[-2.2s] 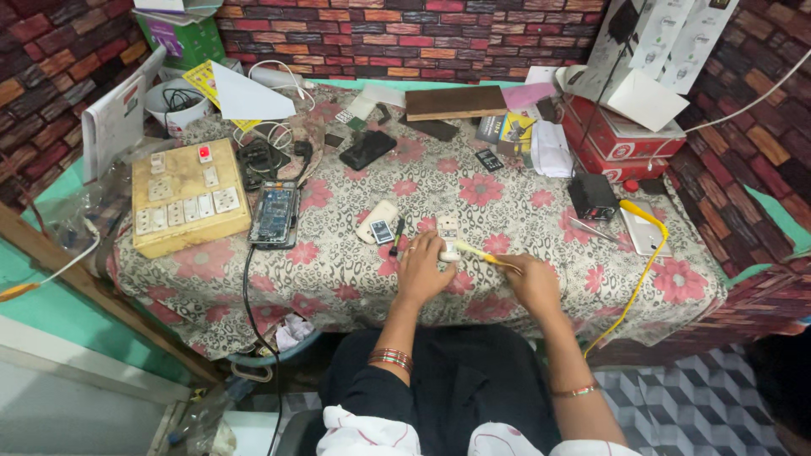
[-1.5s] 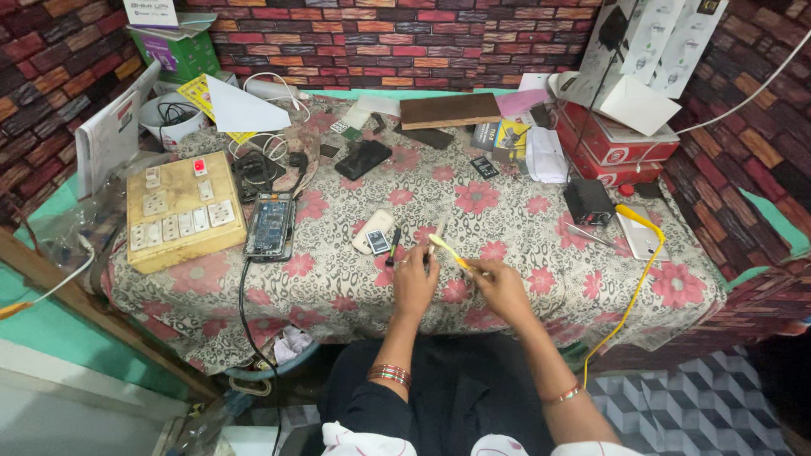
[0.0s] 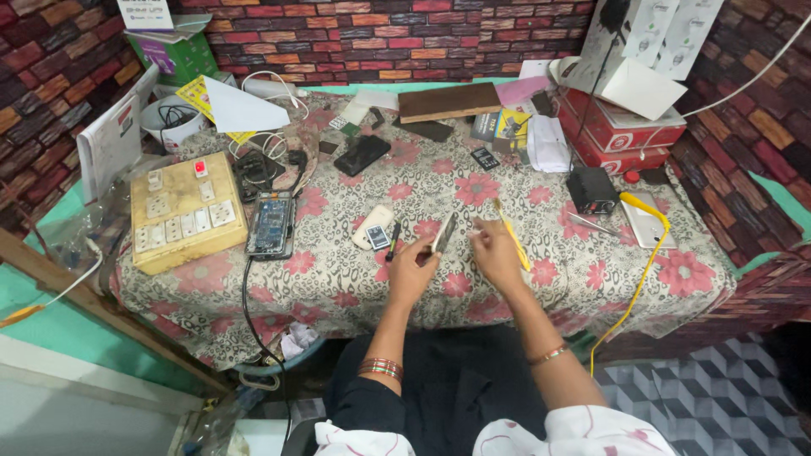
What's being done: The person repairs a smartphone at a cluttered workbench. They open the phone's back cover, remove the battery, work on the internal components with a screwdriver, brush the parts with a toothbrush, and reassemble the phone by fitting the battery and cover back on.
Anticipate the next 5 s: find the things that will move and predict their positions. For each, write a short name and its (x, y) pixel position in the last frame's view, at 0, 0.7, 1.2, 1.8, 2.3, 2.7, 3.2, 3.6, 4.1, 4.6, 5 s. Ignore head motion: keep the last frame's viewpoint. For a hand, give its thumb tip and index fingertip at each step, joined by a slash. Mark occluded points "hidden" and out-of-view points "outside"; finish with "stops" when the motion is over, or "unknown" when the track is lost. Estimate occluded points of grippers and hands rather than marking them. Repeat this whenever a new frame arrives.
yellow toothbrush: (512, 234) (512, 234) (512, 234) (512, 234) (505, 230) (510, 251) (444, 359) (436, 376) (465, 333) (453, 355) (454, 356)
small white phone body: (444, 233) (456, 238) (466, 228) (450, 242) stops
black and white phone battery: (378, 237) (378, 237) (378, 237) (381, 271) (384, 301) (397, 343) (405, 354) (404, 346) (403, 350) stops
left hand: (439, 255)/(432, 237) (435, 260)/(436, 236) (404, 247)/(411, 226) (366, 246)/(381, 225) (382, 308)/(387, 290) (399, 347)/(401, 336) (402, 357)/(404, 328) (401, 354)/(402, 328) (407, 354)/(409, 331) stops
right hand: (469, 234)/(473, 216) (463, 241)/(465, 221) (456, 246)/(453, 237) (453, 252)/(446, 244) (497, 237)/(500, 219) (514, 272)/(508, 252) (459, 383)/(444, 350) (458, 394)/(435, 360) (477, 359)/(463, 327) (468, 371)/(456, 335) (469, 372)/(457, 336)

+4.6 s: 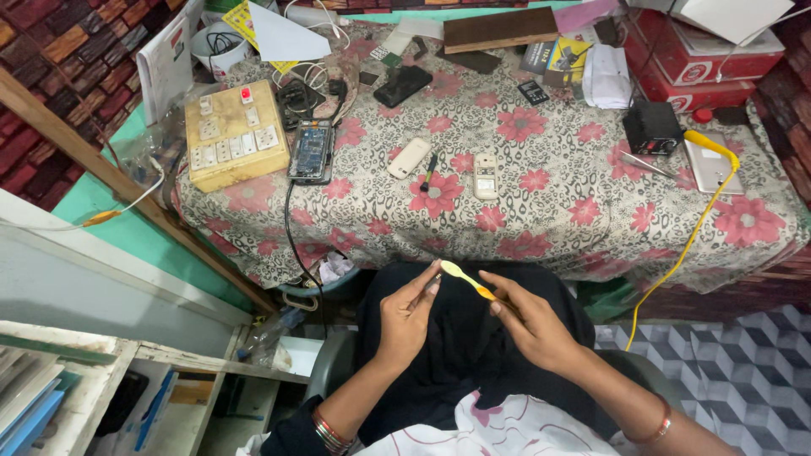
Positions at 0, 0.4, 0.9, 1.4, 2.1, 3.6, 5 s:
yellow toothbrush: (479, 288) (480, 288) (480, 291) (498, 268) (524, 244) (519, 266) (579, 181)
black and white phone battery: (432, 281) (435, 281) (431, 278) (468, 250) (467, 227) (455, 276) (466, 251)
left hand: (436, 287)/(437, 263) (436, 288)/(438, 261) (433, 282)/(435, 256) (464, 258)/(455, 221) (461, 225)/(465, 207) (442, 255)/(468, 252) (433, 226)/(463, 216)
right hand: (493, 306)/(484, 272) (494, 307)/(485, 272) (493, 308)/(481, 283) (510, 288)/(503, 263) (529, 267)/(524, 244) (534, 286)/(522, 261) (490, 255)/(478, 226)

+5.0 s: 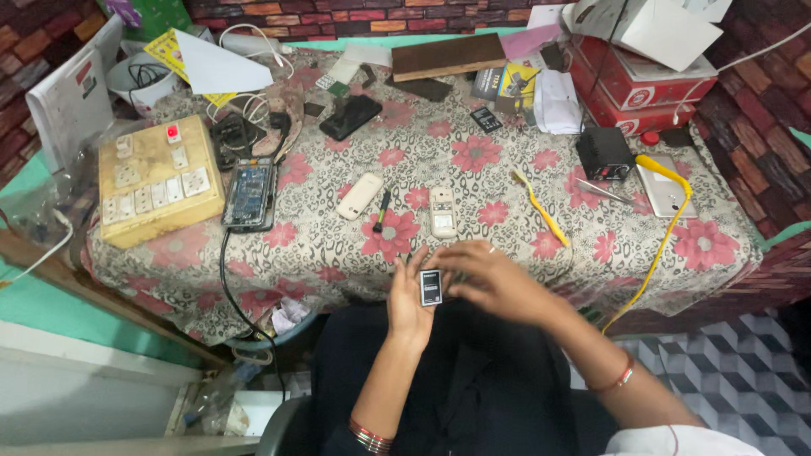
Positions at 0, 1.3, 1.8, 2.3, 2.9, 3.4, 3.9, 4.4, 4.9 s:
small white phone body: (442, 212) (442, 212) (444, 218) (444, 220) (444, 221) (443, 222) (441, 232) (442, 225) (445, 221)
black and white phone battery: (431, 286) (449, 217) (447, 219) (444, 225) (444, 223) (444, 223) hidden hidden hidden
white phone back cover: (360, 195) (360, 195) (360, 195) (360, 195) (360, 195) (369, 187) (448, 208) stops
left hand: (395, 261)/(426, 247) (441, 242)/(439, 225) (440, 234)/(433, 215) (438, 239)/(433, 218) (413, 224)/(407, 208) (371, 214)/(365, 201) (441, 218)/(436, 190) (443, 212)/(444, 199) (432, 208)/(440, 194)
right hand: (455, 291)/(441, 260) (468, 234)/(447, 222) (463, 239)/(446, 223) (460, 231)/(447, 217) (467, 232)/(453, 217) (468, 225)/(460, 211) (454, 230)/(457, 214) (447, 236)/(448, 225) (441, 243)/(451, 218)

